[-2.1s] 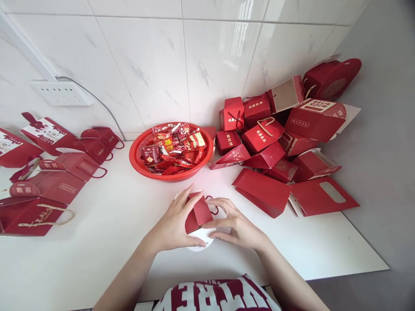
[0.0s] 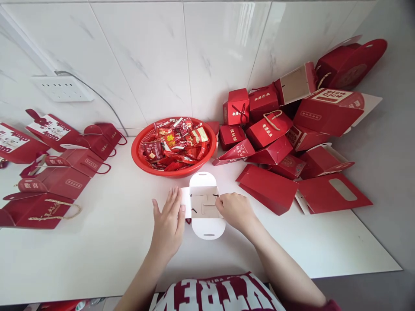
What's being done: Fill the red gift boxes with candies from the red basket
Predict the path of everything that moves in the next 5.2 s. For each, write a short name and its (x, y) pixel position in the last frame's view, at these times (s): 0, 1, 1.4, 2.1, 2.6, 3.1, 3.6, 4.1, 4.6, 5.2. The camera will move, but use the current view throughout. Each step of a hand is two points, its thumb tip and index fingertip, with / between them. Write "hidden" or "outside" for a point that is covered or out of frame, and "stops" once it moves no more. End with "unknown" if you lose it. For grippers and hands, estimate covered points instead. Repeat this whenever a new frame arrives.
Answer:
red gift box with red cord handles: (206, 206) (207, 198) (206, 199) (196, 202) (195, 201) (195, 195) (192, 195) (193, 192) (196, 196) (196, 196)
red candy packet with round gold emblem: hidden hidden hidden hidden hidden hidden hidden (175, 158) (174, 154) (190, 152)
left hand: (185, 208)/(184, 188) (204, 211)/(205, 216) (204, 212)/(205, 210) (199, 219)/(188, 184) (196, 218)/(186, 181) (194, 215)/(183, 178) (194, 210)/(184, 179) (191, 212)/(182, 176) (143, 152)/(147, 154) (161, 163)/(157, 165)
right hand: (222, 199)/(223, 212) (210, 188)/(208, 185) (206, 178)/(201, 181) (190, 174)/(195, 182) (190, 176)/(191, 183) (189, 174)/(189, 180) (180, 167)/(175, 168) (178, 157)/(180, 159) (180, 153)/(180, 153) (194, 148)/(197, 149)

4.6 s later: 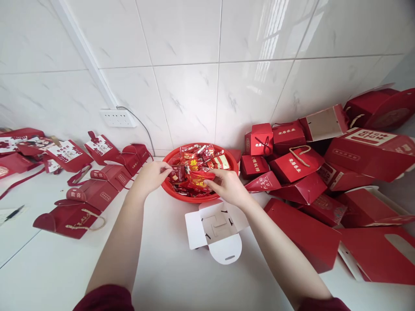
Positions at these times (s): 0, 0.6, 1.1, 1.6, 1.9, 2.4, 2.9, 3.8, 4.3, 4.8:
red candy packet with round gold emblem: (201, 180) (215, 178) (210, 174) stops
red candy packet with white dots: hidden hidden (208, 187) (259, 167) (258, 168) (253, 171) (246, 173) (234, 183) (223, 228) (223, 228)
red and white candy packet: hidden hidden hidden hidden hidden hidden hidden hidden (190, 184) (203, 191)
left hand: (174, 174)/(176, 176) (185, 185)/(181, 187) (204, 183)/(204, 181) (194, 198)/(188, 196) (192, 197)/(191, 194) (192, 184)/(193, 176) (184, 169)/(184, 168) unknown
right hand: (209, 181)/(208, 180) (221, 176)/(224, 177) (211, 193)/(208, 194) (260, 175)/(257, 169) (260, 176)/(257, 169) (256, 178)/(252, 173) (252, 180)/(249, 178) (242, 185)/(237, 179) unknown

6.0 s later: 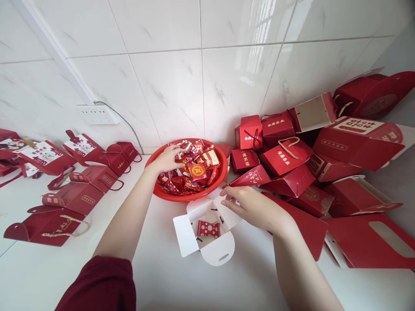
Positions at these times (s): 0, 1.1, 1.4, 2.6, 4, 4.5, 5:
red gift box with red cord handles: (209, 228) (209, 228) (209, 228) (209, 228) (207, 234) (212, 231) (217, 236)
left hand: (183, 163)/(185, 154) (169, 168)/(168, 165) (166, 171)/(163, 169) (176, 153)/(174, 150) (198, 269)/(189, 211) (211, 255)/(208, 227) (203, 248)/(207, 233)
right hand: (226, 199)/(222, 199) (220, 202)/(218, 206) (221, 203)/(220, 205) (227, 200)/(222, 198) (210, 233)/(210, 234) (205, 169)/(206, 173) unknown

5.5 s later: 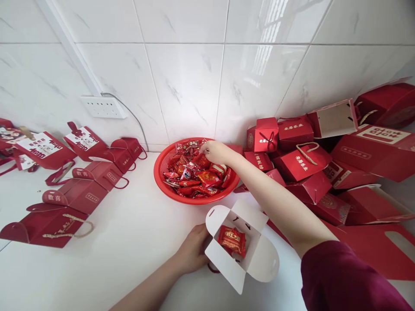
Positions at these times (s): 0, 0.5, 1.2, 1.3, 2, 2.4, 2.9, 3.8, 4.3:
red gift box with red cord handles: (234, 242) (230, 248) (236, 248) (237, 248) (246, 249) (236, 268) (233, 268) (199, 266) outside
red candy packet with gold lettering: (232, 239) (231, 243) (236, 244) (237, 245) (244, 246) hidden hidden hidden hidden
small red wrapped candy: hidden hidden (235, 211) (237, 217) (245, 240) hidden hidden hidden hidden
right hand: (207, 153)/(199, 155) (162, 171)/(164, 165) (246, 218)/(232, 206) (266, 239)/(255, 224) (297, 252)/(287, 217) outside/(249, 252) (243, 265)/(238, 261) (219, 295)/(213, 257) outside/(205, 307)

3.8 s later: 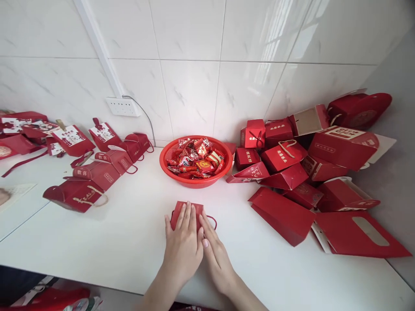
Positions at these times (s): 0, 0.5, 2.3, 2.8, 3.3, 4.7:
red gift box with red cord handles: (188, 220) (62, 252) hidden hidden hidden (73, 216)
red gift box with cream printed flaps: (342, 148) (342, 148) (342, 148) (342, 148) (349, 139) (215, 209)
left hand: (197, 229)/(198, 205) (85, 242)/(70, 233) unknown
right hand: (202, 241)/(200, 217) (199, 257)/(191, 253) (214, 248)/(206, 249) (349, 223)/(339, 220) (371, 144)/(373, 142) (227, 197)/(234, 209)

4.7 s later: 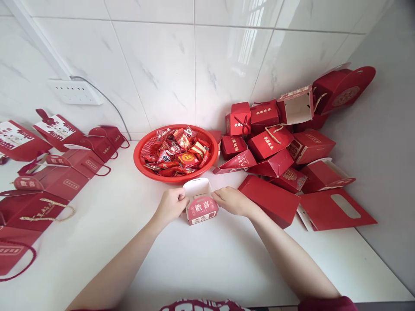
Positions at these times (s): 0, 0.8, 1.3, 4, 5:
red gift box with cream printed flaps: (201, 207) (198, 217) (203, 220) (206, 207) (206, 208)
left hand: (188, 200)/(178, 202) (186, 199)/(192, 200) (200, 241)/(188, 221) (205, 231)/(202, 193) (205, 231)/(201, 194)
right hand: (212, 193)/(220, 206) (194, 238)/(202, 229) (204, 202)/(200, 203) (189, 146)/(192, 145) (170, 145)/(166, 134)

